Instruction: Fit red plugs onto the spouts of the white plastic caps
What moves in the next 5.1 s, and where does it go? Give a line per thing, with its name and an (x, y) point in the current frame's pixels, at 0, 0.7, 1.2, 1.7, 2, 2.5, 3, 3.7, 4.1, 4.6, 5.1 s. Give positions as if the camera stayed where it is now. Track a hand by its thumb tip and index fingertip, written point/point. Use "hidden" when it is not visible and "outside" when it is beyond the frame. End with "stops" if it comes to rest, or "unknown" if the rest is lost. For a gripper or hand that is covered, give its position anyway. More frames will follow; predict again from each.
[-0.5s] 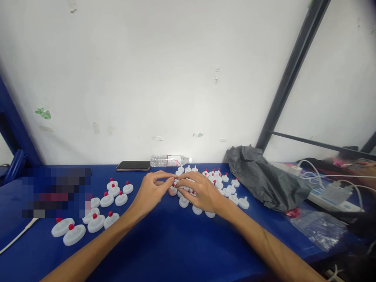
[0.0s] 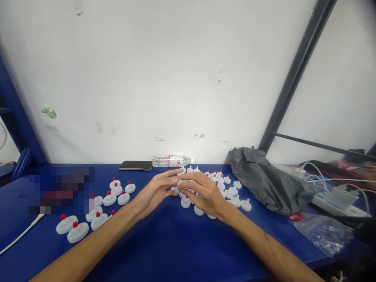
white plastic spout cap: hidden hidden hidden (197, 171) (197, 171) (197, 171) (196, 170) (180, 180) (179, 182) (176, 184) hidden
left hand: (178, 180)/(185, 174) (180, 179)/(186, 176) (157, 187)/(156, 189) (154, 192)/(156, 196) (157, 190)/(159, 197) (168, 193)/(170, 193) (166, 192)/(170, 195) (173, 174)/(172, 173) (176, 178)/(175, 173) (180, 181)/(187, 184) unknown
right hand: (184, 189)/(179, 189) (186, 186)/(177, 180) (199, 161)/(202, 173) (202, 165)/(202, 173) (200, 167)/(201, 176) (201, 166)/(201, 175) (197, 169)/(195, 172) (181, 188)/(179, 184) (182, 188)/(180, 188) (179, 189)/(175, 190) (189, 173)/(184, 171)

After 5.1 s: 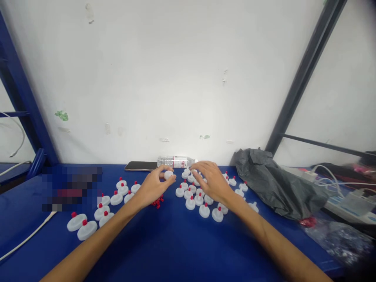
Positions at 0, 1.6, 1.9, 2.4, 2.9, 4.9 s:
white plastic spout cap: hidden (194, 172) (194, 175) (186, 183) (181, 188) hidden
small red plug: hidden hidden (171, 181) (181, 178) hidden hidden
right hand: (194, 174)/(189, 172) (196, 175)/(189, 168) (193, 177)/(188, 173) (185, 191)/(186, 186) (183, 193)/(182, 196) (192, 167)/(196, 178)

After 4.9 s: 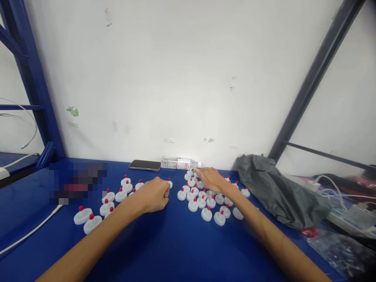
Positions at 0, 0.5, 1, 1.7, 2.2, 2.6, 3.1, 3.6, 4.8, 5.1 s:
white plastic spout cap: hidden (198, 173) (196, 174) (189, 180) (185, 183) (183, 182) (197, 163) hidden hidden hidden
small red plug: hidden hidden (172, 185) (182, 179) (189, 171) (194, 165) (199, 158) hidden hidden hidden
left hand: (164, 200)/(164, 199) (168, 196)/(167, 197) (170, 186)/(174, 186) (183, 178)/(185, 179) (185, 177)/(191, 183) (187, 179)/(190, 182) (177, 181)/(173, 187) (168, 198)/(166, 200) (164, 198)/(161, 201) (167, 191)/(165, 197)
right hand: (197, 169)/(199, 180) (195, 175)/(194, 174) (194, 176)/(191, 174) (186, 186)/(181, 169) (187, 187)/(182, 181) (183, 193)/(178, 187) (200, 170)/(194, 160) (203, 172)/(206, 182) (197, 176)/(192, 175) (196, 176)/(191, 172)

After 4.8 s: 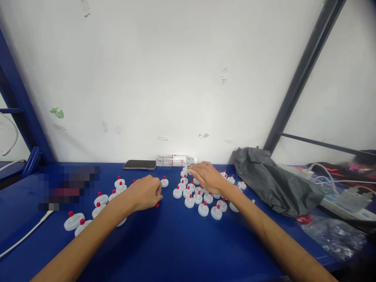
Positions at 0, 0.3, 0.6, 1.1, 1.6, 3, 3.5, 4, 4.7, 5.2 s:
white plastic spout cap: (191, 170) (190, 170) (189, 170) (187, 171) (186, 174) (177, 184) (175, 179) hidden hidden hidden
left hand: (159, 197)/(156, 200) (162, 190)/(160, 197) (164, 189)/(162, 194) (163, 200)/(163, 201) (163, 194)/(164, 196) (179, 178)/(186, 182) (179, 173)/(187, 180) (151, 183)/(146, 189) unknown
right hand: (192, 173)/(186, 172) (190, 172)/(186, 169) (190, 172)/(184, 167) (186, 177)/(179, 166) (185, 179)/(179, 170) (180, 189)/(176, 184) (178, 191)/(172, 181) (192, 170)/(188, 174) (185, 166)/(190, 177) (187, 164)/(187, 164)

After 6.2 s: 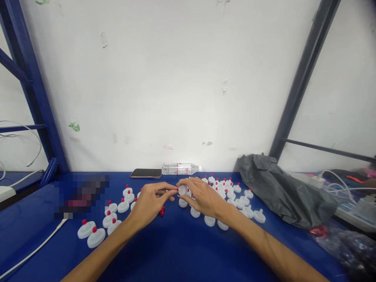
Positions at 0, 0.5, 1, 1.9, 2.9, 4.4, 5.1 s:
white plastic spout cap: (183, 190) (179, 195) (175, 191) hidden hidden hidden hidden
white plastic spout cap: hidden hidden hidden hidden (182, 188) (171, 193) (179, 191)
small red plug: hidden hidden hidden (156, 205) (168, 181) hidden (179, 186)
left hand: (177, 191)/(178, 192) (177, 194)/(186, 192) (175, 183)/(182, 190) (147, 208)/(156, 207) (166, 181)/(168, 182) (172, 187)/(180, 189) (153, 206)/(156, 205)
right hand: (181, 197)/(177, 187) (176, 202)/(173, 190) (179, 202)/(170, 190) (196, 172)/(197, 181) (181, 192)/(178, 190) (174, 205)/(165, 195) (193, 177)/(191, 182)

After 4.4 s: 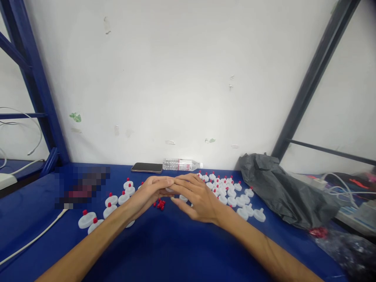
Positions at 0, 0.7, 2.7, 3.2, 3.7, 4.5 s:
white plastic spout cap: (172, 188) (180, 186) stops
white plastic spout cap: hidden hidden (192, 247) (190, 249) (187, 252) (194, 225)
small red plug: hidden (158, 200) hidden hidden (177, 250) (187, 224)
left hand: (174, 182)/(182, 184) (154, 200)/(156, 199) unknown
right hand: (175, 200)/(167, 189) (195, 173)/(192, 178) (185, 267)/(186, 238) unknown

